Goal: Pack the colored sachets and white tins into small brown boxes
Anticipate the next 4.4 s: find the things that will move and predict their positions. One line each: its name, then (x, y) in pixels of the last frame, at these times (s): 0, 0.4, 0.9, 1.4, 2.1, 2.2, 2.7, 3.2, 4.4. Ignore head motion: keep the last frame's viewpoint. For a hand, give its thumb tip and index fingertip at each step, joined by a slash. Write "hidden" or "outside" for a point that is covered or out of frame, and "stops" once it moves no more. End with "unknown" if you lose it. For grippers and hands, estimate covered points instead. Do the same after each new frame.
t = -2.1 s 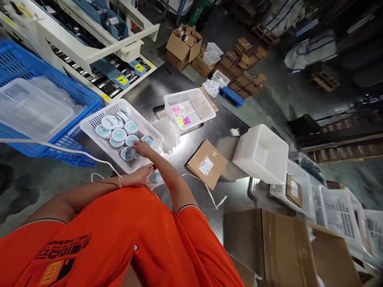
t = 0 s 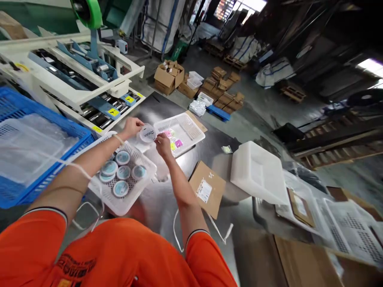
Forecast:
clear plastic bag for tins: hidden hidden hidden hidden hidden hidden (159, 177) (89, 165) (110, 172)
pile of clear plastic bags: (158, 162) (159, 160) (160, 158) (157, 161) (170, 182) (172, 185) (171, 188) stops
left hand: (141, 129)/(143, 127) (138, 133)/(140, 132) (139, 136)/(139, 132) (137, 177)/(143, 168) (143, 186)/(146, 175) (141, 186)/(143, 175) (152, 183)/(153, 183) (75, 165)/(83, 159) (97, 169)/(108, 160)
right hand: (155, 140)/(153, 144) (149, 142)/(146, 144) (167, 161)/(169, 157) (161, 161)/(164, 162) unknown

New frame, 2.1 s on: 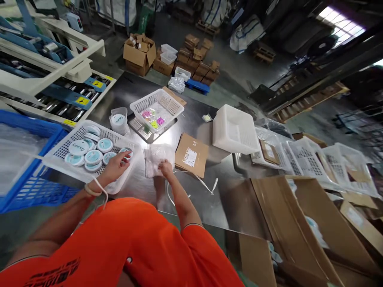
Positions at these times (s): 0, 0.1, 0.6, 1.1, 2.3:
clear plastic bag for tins: hidden hidden (143, 151) (68, 155) (93, 157)
left hand: (130, 163)/(131, 153) (128, 163)/(128, 154) (137, 158)/(139, 158) (51, 157)/(59, 150) (78, 157)/(88, 147)

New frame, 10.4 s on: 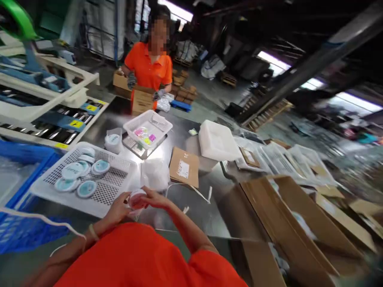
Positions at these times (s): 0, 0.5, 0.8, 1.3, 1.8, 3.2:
clear plastic bag for tins: (136, 203) (140, 205) (145, 203) (143, 143) (130, 144) (129, 147)
right hand: (137, 200)/(140, 197) (139, 210)/(141, 206) (152, 203)/(149, 207) (151, 146)/(147, 149) (137, 150)/(133, 151) (144, 171)/(145, 175)

